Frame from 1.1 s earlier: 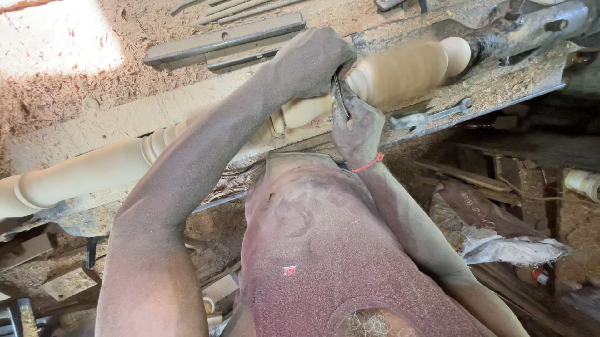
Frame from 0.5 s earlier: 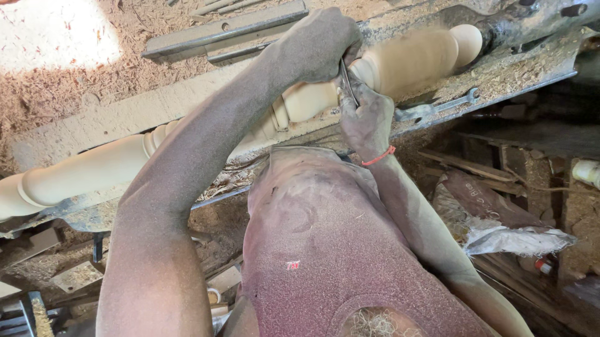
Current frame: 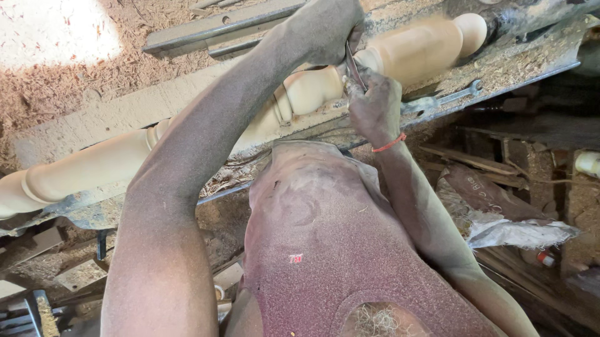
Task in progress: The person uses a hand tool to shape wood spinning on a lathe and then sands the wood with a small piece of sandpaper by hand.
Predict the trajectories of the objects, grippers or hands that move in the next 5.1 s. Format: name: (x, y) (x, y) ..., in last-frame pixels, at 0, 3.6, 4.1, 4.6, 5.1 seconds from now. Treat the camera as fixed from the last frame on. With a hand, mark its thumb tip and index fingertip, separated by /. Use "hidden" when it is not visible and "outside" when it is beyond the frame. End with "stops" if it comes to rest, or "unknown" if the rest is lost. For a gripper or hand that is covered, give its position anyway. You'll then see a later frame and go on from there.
folded maroon sandpaper with green backing: (354, 66) (383, 76) (435, 72) (398, 73) (344, 62)
left hand: (334, 51)/(342, 50) (364, 72)/(370, 60) unknown
right hand: (362, 92)/(356, 70) (388, 90)/(387, 77) (428, 78)/(426, 59) (406, 82)/(403, 71) (351, 87)/(356, 66)

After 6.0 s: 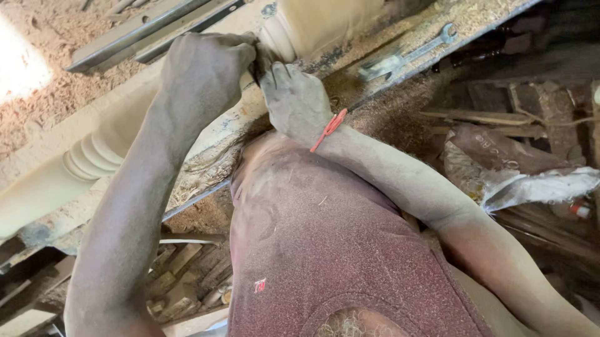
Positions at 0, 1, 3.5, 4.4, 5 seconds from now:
folded maroon sandpaper with green backing: (262, 60) (234, 54) (253, 89) (255, 105) (260, 107)
small worn gray sandpaper piece: hidden hidden (221, 153) (255, 132) (253, 137)
left hand: (233, 57)/(241, 64) (213, 56)/(225, 59) unknown
right hand: (273, 94)/(272, 77) (248, 88)/(253, 73) (258, 97)/(245, 103) (279, 97)/(271, 100) (273, 98)/(273, 99)

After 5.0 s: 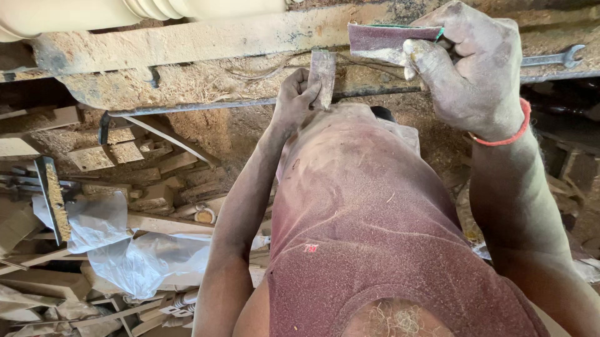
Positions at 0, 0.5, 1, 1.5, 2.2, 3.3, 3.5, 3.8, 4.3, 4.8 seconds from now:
folded maroon sandpaper with green backing: (392, 41) (389, 46) (399, 53) (406, 37) outside outside outside outside outside outside
small worn gray sandpaper piece: (322, 78) (323, 64) (309, 59) stops
left hand: (317, 83)/(318, 82) (314, 67)/(309, 54) (339, 96)/(340, 79) (383, 31)/(385, 12) outside outside outside outside outside outside
right hand: (416, 39)/(414, 41) (413, 49)/(413, 43) (433, 54)/(414, 52) (410, 67)/(407, 51) outside outside outside outside outside outside

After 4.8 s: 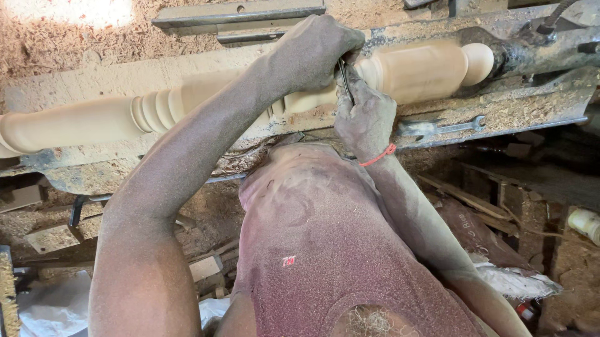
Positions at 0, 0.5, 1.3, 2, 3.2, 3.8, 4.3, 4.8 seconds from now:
right hand: (345, 90)/(345, 77) (346, 94)/(345, 78) (353, 87)/(353, 71) (339, 104)/(343, 91) (341, 101)/(344, 96) (350, 90)/(348, 77) (346, 97)/(350, 81) (345, 91)/(346, 78)

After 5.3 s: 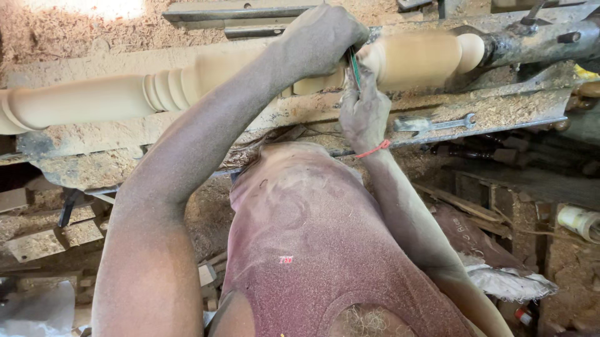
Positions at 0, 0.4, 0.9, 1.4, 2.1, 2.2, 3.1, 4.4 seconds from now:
folded maroon sandpaper with green backing: (353, 68) (350, 75) (348, 77) (354, 59) (351, 72) (351, 72) (372, 82) (357, 78)
left hand: (339, 54)/(348, 46) (341, 55)/(352, 52) (342, 58)/(354, 51) (341, 46)/(347, 38) (347, 48)/(353, 45) (345, 50)/(352, 45) (358, 69)/(357, 57) (342, 64)/(352, 59)
right hand: (350, 81)/(356, 63) (346, 83)/(355, 62) (347, 85)/(356, 61) (355, 67)/(359, 51) (346, 79)/(359, 57) (346, 78)/(359, 57) (373, 99)/(362, 90) (355, 95)/(362, 77)

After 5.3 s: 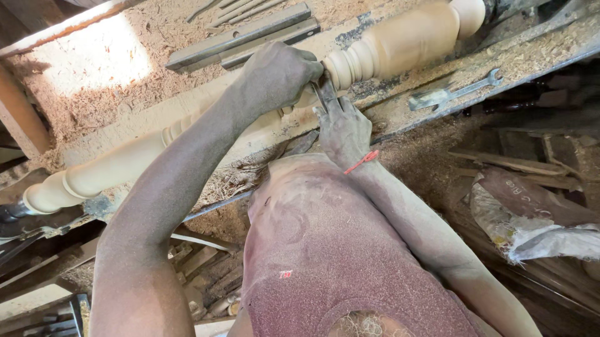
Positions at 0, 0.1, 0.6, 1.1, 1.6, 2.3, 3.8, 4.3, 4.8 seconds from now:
left hand: (302, 85)/(309, 80) (303, 85)/(310, 81) (312, 91)/(310, 81) (312, 90)/(314, 80) (311, 84)/(316, 78) (307, 83)/(315, 76) (305, 81)/(308, 75) (299, 87)/(306, 76) (299, 85)/(302, 78)
right hand: (319, 112)/(327, 96) (319, 112)/(327, 101) (321, 116)/(328, 100) (325, 117)/(331, 92) (326, 113)/(332, 95) (326, 113)/(331, 96) (324, 112)/(331, 110) (324, 112)/(326, 99) (324, 114)/(326, 104)

